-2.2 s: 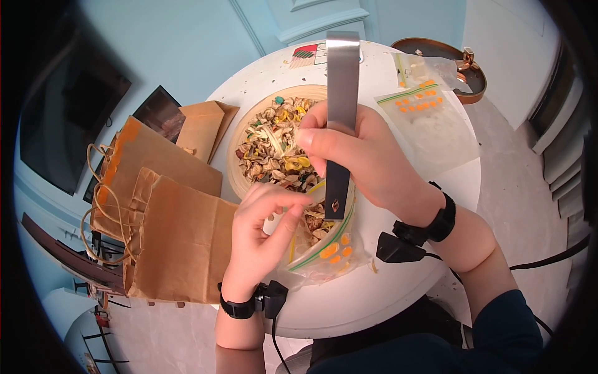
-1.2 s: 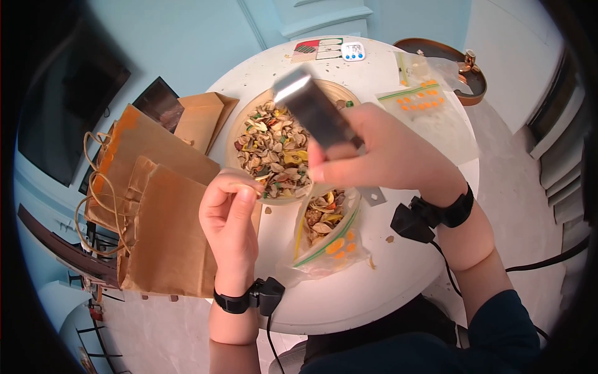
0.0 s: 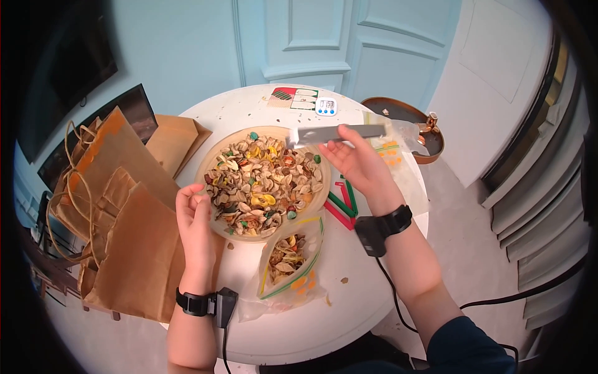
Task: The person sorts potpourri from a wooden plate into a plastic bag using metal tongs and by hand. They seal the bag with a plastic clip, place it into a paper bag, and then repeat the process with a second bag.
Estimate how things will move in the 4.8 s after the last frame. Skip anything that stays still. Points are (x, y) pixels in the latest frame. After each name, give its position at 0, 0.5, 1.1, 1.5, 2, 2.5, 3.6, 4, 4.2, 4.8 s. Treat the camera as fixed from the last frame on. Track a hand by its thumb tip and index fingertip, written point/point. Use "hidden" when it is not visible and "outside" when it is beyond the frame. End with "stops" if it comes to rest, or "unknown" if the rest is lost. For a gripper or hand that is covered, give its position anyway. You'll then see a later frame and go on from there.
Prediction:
metal tongs: (336, 135) (318, 153) (339, 140) (330, 148) (323, 150) (325, 181) (337, 173) (334, 147) (349, 131) (358, 138)
yellow potpourri piece: (263, 200) (263, 200) (263, 200) (263, 200) (263, 200) (263, 200) (284, 232) (285, 260) (285, 260) hidden
left hand: (205, 197)/(202, 187) (207, 196)/(205, 187) (208, 197)/(208, 190) (208, 197)/(208, 191) (210, 198)/(211, 191) (211, 198)/(211, 192) (211, 198)/(212, 192) (211, 198)/(213, 192) (211, 197)/(213, 192) (228, 200)/(240, 202)
right hand: (342, 129)/(337, 126) (304, 164)/(306, 153) (332, 138)/(330, 133) (317, 155)/(321, 146) (310, 161)/(312, 153) (318, 193)/(311, 176) (324, 184)/(319, 167) (333, 154)/(324, 142) (359, 119)/(344, 123) (354, 154)/(367, 139)

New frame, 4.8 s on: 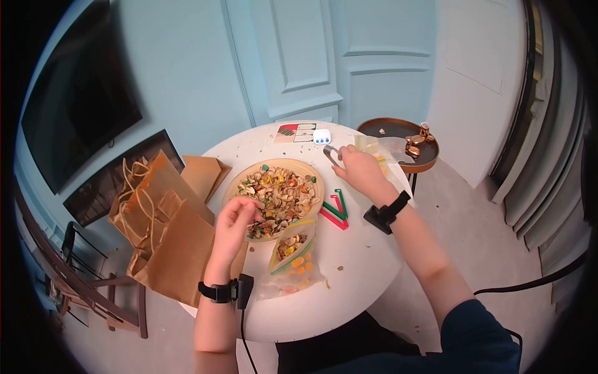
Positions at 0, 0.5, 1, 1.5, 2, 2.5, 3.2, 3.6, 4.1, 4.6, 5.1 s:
metal tongs: (335, 157) hidden hidden hidden hidden hidden (369, 215) stops
clear zip bag with orange dots: (292, 259) (289, 260) (268, 245) (270, 255) (267, 259) (266, 262) (266, 265) (256, 260) (265, 265) (261, 263) (264, 276)
green plastic clip: (337, 207) (337, 207) (334, 206) (330, 206) (327, 205) (322, 219) (281, 268) (275, 261) (274, 273) (260, 288) (255, 295)
left hand: (245, 203)/(253, 205) (279, 282)/(278, 272) (236, 270)/(240, 269) (215, 252)/(214, 256) (228, 260)/(223, 246) (223, 264)/(217, 260) (228, 265)/(223, 263) (216, 264)/(213, 266) (230, 271)/(219, 269) (235, 249)/(232, 239) (251, 268)/(250, 263)
right hand: (335, 170)/(344, 157) (351, 204)/(357, 198) (312, 204)/(300, 197) (313, 214)/(314, 217) (336, 207)/(337, 202) (341, 228)/(340, 227) (305, 276)/(303, 266) (294, 271)/(297, 261) (292, 279)/(296, 268) (275, 293)/(272, 281) (271, 300)/(269, 290)

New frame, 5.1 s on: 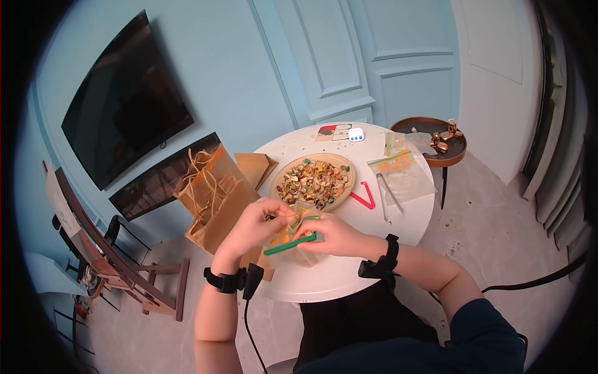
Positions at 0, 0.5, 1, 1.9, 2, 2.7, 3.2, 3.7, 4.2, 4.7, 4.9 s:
clear zip bag with orange dots: (300, 238) (302, 244) (305, 240) (306, 233) (305, 233) (308, 240) (330, 233) (337, 234) (349, 215) (285, 213) (250, 233)
green plastic clip: (291, 244) (298, 234) (303, 230) (307, 221) (306, 221) (309, 224) (328, 219) (335, 224) (346, 198) (318, 162) (261, 208)
brown paper bag with handles: (223, 223) (223, 223) (223, 223) (223, 223) (223, 223) (223, 223) (223, 223) (245, 237) (263, 245) (281, 268) (300, 260)
left hand: (290, 219)/(289, 216) (259, 214)/(262, 203) (289, 228)/(286, 224) (281, 227)/(280, 228) (282, 227)/(278, 229) (284, 228)/(286, 231) (219, 218)/(207, 209) (225, 243)/(219, 239) (231, 274)/(232, 271) (247, 282)/(254, 270) (257, 275)/(262, 256)
right hand: (302, 247)/(301, 239) (307, 237)/(316, 222) (307, 234)/(316, 219) (313, 223)/(324, 214) (313, 224)/(324, 214) (313, 224)/(323, 215) (334, 222)/(339, 209) (344, 225)/(342, 212) (362, 205)/(360, 192) (340, 178)/(348, 152) (287, 214)/(291, 195)

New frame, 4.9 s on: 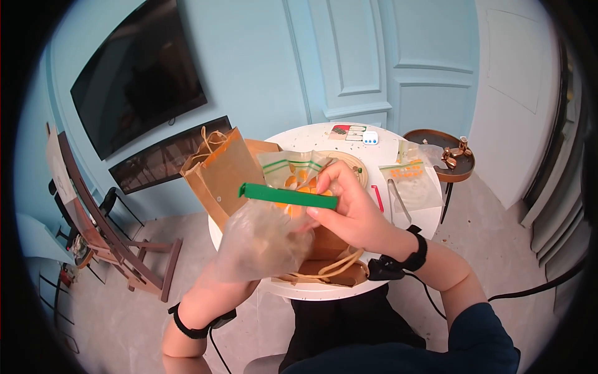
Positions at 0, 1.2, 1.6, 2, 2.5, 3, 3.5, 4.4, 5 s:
brown paper bag with handles: (320, 256) (282, 207) (295, 223) (264, 218) (245, 206) (260, 207) (244, 204) stops
clear zip bag with orange dots: (412, 185) (412, 185) (412, 185) (412, 185) (409, 186) (412, 178) (390, 167) (345, 228) (345, 237)
left hand: (268, 268)/(278, 248) (212, 238)/(210, 237) (237, 228)/(227, 223) (210, 207)/(204, 208) (215, 188)/(204, 191) (228, 182)/(224, 165) (309, 233)/(312, 216) (323, 227)/(326, 209) (325, 231)/(325, 220)
right hand: (316, 206)/(323, 186) (333, 185)/(339, 181) (319, 177)/(322, 176) (371, 155)/(368, 149) (426, 192)/(433, 181) (429, 178)/(431, 174) (404, 150)/(405, 148) (363, 217)/(341, 196) (353, 217)/(348, 207)

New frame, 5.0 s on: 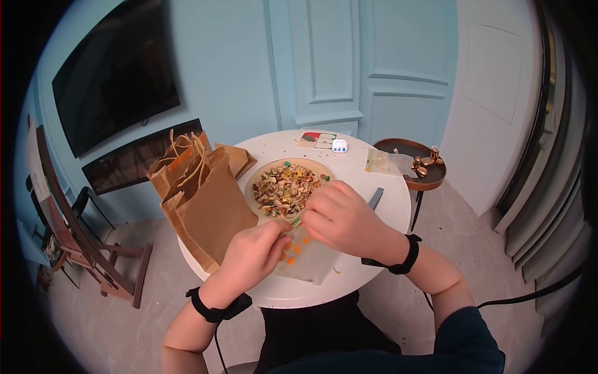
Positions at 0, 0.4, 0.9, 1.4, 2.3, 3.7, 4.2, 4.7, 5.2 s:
metal tongs: (375, 200) (375, 200) (375, 200) (375, 200) (375, 200) (336, 184) (305, 166) (347, 138) (339, 164)
clear zip bag with orange dots: (307, 246) (303, 237) (303, 245) (296, 243) (295, 253) (298, 247) stops
left hand: (287, 240)/(286, 229) (286, 246)/(284, 243) (284, 250)/(285, 243) (310, 278)/(307, 280) (296, 277)/(293, 264) (314, 206)/(319, 199) (293, 184)/(308, 202) (282, 205)/(279, 203) (290, 255)/(296, 219)
right hand: (315, 226)/(310, 216) (311, 238)/(306, 230) (308, 240)/(310, 235) (313, 262)/(294, 241) (310, 274)/(310, 271) (335, 187)/(343, 184) (329, 175)/(320, 161) (333, 146)/(321, 148) (325, 178)/(325, 176)

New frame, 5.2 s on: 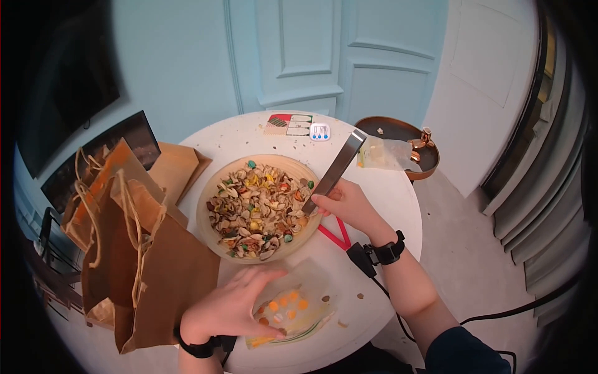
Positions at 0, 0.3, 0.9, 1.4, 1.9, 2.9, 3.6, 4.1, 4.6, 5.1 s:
metal tongs: (335, 171) (324, 182) (344, 178) (348, 203) (326, 187) (315, 241) (302, 226) stops
brown paper bag with handles: (149, 271) (149, 271) (149, 271) (149, 271) (149, 271) (149, 271) (157, 289) (143, 257) (139, 229) (144, 209)
clear zip bag with orange dots: (293, 305) (294, 309) (274, 287) (278, 283) (283, 282) (274, 277) (262, 273) stops
brown paper bag with orange rim: (114, 185) (114, 185) (114, 185) (114, 185) (114, 185) (114, 185) (114, 185) (114, 185) (95, 176) (101, 168)
left hand: (282, 333)/(279, 275) (285, 348)/(297, 291) (251, 262)/(251, 260) (251, 262)/(262, 258) (255, 266)/(266, 257) (253, 259)/(260, 249) (153, 328)/(75, 294) (90, 270)/(82, 262) (89, 232)/(85, 223) (97, 208)/(98, 206)
right hand: (315, 197)/(314, 190) (309, 212)/(305, 200) (312, 210)/(305, 202) (301, 241)/(292, 217) (307, 211)/(309, 202) (296, 276)/(277, 256) (297, 267)/(283, 250) stops

